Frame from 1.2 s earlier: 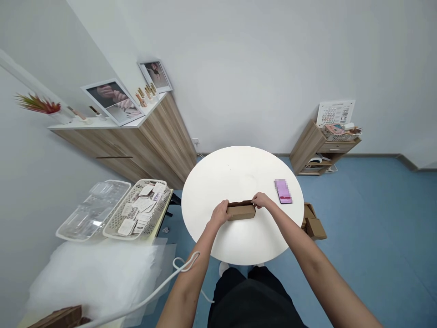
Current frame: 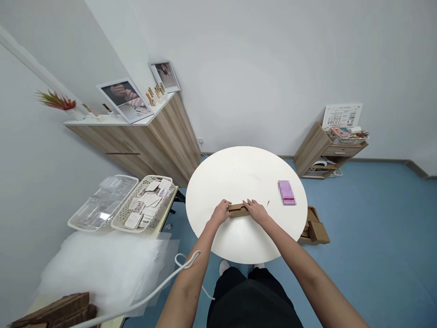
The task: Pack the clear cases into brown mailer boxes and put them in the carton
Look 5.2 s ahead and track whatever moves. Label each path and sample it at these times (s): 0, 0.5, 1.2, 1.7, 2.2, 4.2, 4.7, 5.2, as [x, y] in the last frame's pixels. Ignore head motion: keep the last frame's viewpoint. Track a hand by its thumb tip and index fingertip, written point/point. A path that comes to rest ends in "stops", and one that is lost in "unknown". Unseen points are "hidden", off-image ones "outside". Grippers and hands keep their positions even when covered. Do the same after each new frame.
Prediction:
folded brown mailer box: [238, 210] [238, 212] [237, 210] [239, 211] [245, 219] hidden [337, 223] hidden
left hand: [230, 213]/[232, 206] [227, 209]/[228, 206] [226, 211]/[229, 207] [231, 218]/[237, 203] [240, 221]/[239, 209] [304, 221]/[308, 212] [312, 228]/[311, 219] [263, 264]/[253, 256]
right hand: [251, 210]/[242, 202] [249, 212]/[243, 204] [248, 212]/[241, 204] [248, 217]/[243, 204] [255, 224]/[252, 217] unknown

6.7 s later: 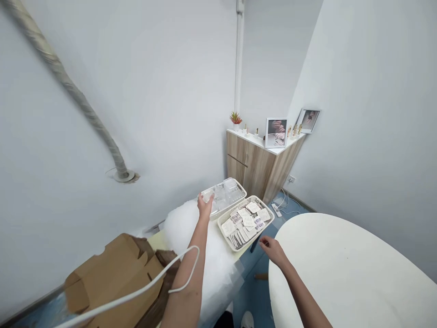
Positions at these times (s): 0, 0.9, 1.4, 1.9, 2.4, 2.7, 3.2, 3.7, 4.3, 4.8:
clear plastic case: [208, 195] [230, 177] [293, 236] outside outside [355, 325] [333, 297] [325, 304] [325, 299] [324, 294]
left hand: [212, 195]/[201, 192] [233, 187]/[230, 173] [292, 246]/[283, 221] [347, 290]/[361, 302] [357, 319]/[345, 303] [343, 310]/[330, 292] [306, 275]/[303, 268] [301, 290]/[296, 283] [245, 253]/[246, 240] [244, 256]/[246, 241]
right hand: [261, 243]/[260, 244] [257, 216]/[257, 218] [297, 236]/[293, 233] [367, 307]/[356, 288] outside/[349, 304] [341, 318]/[330, 293] [335, 290]/[320, 275] [337, 309]/[332, 311] [268, 232]/[266, 223] [251, 225]/[246, 222]

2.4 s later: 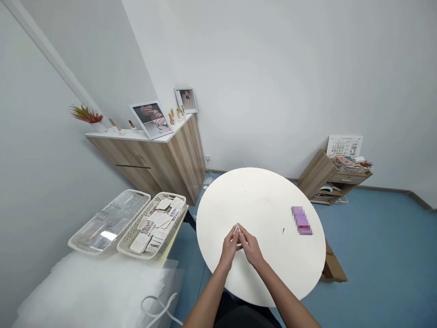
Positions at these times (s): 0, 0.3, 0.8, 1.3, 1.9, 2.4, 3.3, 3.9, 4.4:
clear plastic case: [238, 234] [227, 237] [216, 231] [232, 235] [226, 233] [221, 232] [221, 232] [233, 231] [235, 232]
press-on nail card: hidden hidden hidden hidden hidden [162, 226] [223, 228] [230, 235] [231, 237]
left hand: [239, 229]/[239, 224] [231, 231]/[230, 225] [210, 229]/[214, 224] [222, 239]/[220, 237] [162, 256]/[161, 244] [163, 260]/[161, 245] [226, 254]/[217, 238] [234, 242]/[228, 230] [234, 244]/[227, 231]
right hand: [240, 234]/[237, 224] [233, 236]/[229, 226] [228, 222]/[223, 220] [245, 230]/[246, 232] [178, 221]/[175, 214] [166, 225]/[162, 226] [227, 221]/[223, 223] [241, 224]/[238, 221] [246, 227]/[244, 226]

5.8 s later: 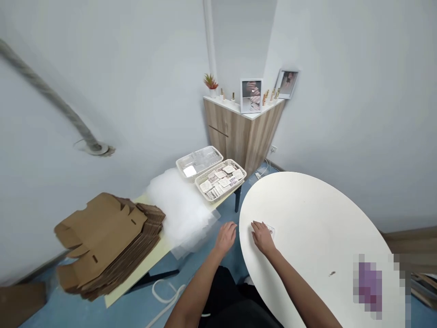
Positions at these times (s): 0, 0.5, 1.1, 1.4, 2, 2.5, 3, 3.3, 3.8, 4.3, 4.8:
clear plastic case: [270, 231] [265, 233] [265, 233] [265, 233] [265, 233] [265, 233] [265, 233] [269, 229] [296, 248] stops
press-on nail card: [266, 232] [265, 233] [265, 233] [265, 233] [265, 233] [265, 233] [265, 233] [269, 229] [296, 248] [296, 245] hidden
white foam wrapping sheet: hidden [192, 223] [185, 220] [186, 211] [241, 189] [292, 220] [293, 240] stops
left hand: [234, 230]/[239, 226] [187, 225]/[185, 214] [176, 214]/[179, 213] [174, 211]/[179, 204] [233, 206]/[245, 198] [275, 231]/[291, 227] [271, 243]/[283, 240] [262, 233]/[272, 225] [292, 253]/[303, 243] [283, 271]/[288, 255] [285, 234]/[285, 235]
right hand: [255, 232]/[250, 224] [200, 220]/[196, 213] [188, 210]/[182, 204] [191, 197]/[185, 195] [267, 201]/[258, 189] [324, 240]/[314, 230] [314, 275]/[306, 269] [308, 282]/[300, 270] [305, 277]/[299, 270] [308, 270]/[303, 271] [313, 253]/[311, 256]

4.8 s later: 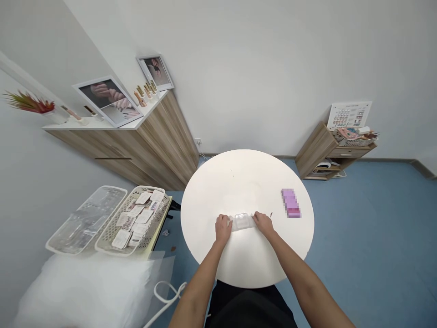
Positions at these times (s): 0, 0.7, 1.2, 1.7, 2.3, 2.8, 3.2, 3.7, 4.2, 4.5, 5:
clear plastic case: [242, 220] [243, 221] [238, 215] [238, 212] [240, 212] [235, 212] [235, 213] [240, 216] [239, 214] [235, 206] [236, 204]
white foam wrapping sheet: [242, 215] [243, 216] [239, 212] [239, 211] [242, 212] [234, 211] [233, 212] [238, 211] [238, 212] [235, 206] [236, 204]
left hand: [230, 220]/[231, 220] [239, 227]/[245, 218] [235, 216]/[237, 213] [232, 210]/[230, 202] [237, 221]/[243, 211] [231, 224]/[235, 214] [229, 215]/[227, 217] [239, 225]/[241, 216] [235, 220]/[241, 212] [232, 209]/[234, 200] [239, 221]/[240, 208]
right hand: [254, 216]/[255, 220] [247, 228]/[242, 219] [244, 214]/[241, 212] [242, 208]/[242, 204] [254, 210]/[262, 209] [241, 218]/[236, 211] [243, 228]/[236, 214] [246, 228]/[239, 214] [245, 221]/[237, 212] [239, 206]/[235, 205] [243, 205]/[239, 200]

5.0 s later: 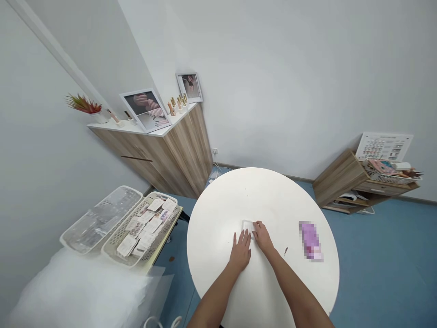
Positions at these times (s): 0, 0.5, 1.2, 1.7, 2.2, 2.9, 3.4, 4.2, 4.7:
flat brown mailer box blank: hidden outside outside outside outside outside outside [218, 236] [232, 249]
left hand: [250, 251]/[253, 235] [236, 250]/[241, 241] outside outside outside outside unknown
right hand: [256, 231]/[251, 224] [252, 233]/[248, 225] [134, 321]/[128, 315] outside outside outside outside [235, 259]/[225, 253] [250, 282]/[245, 283]

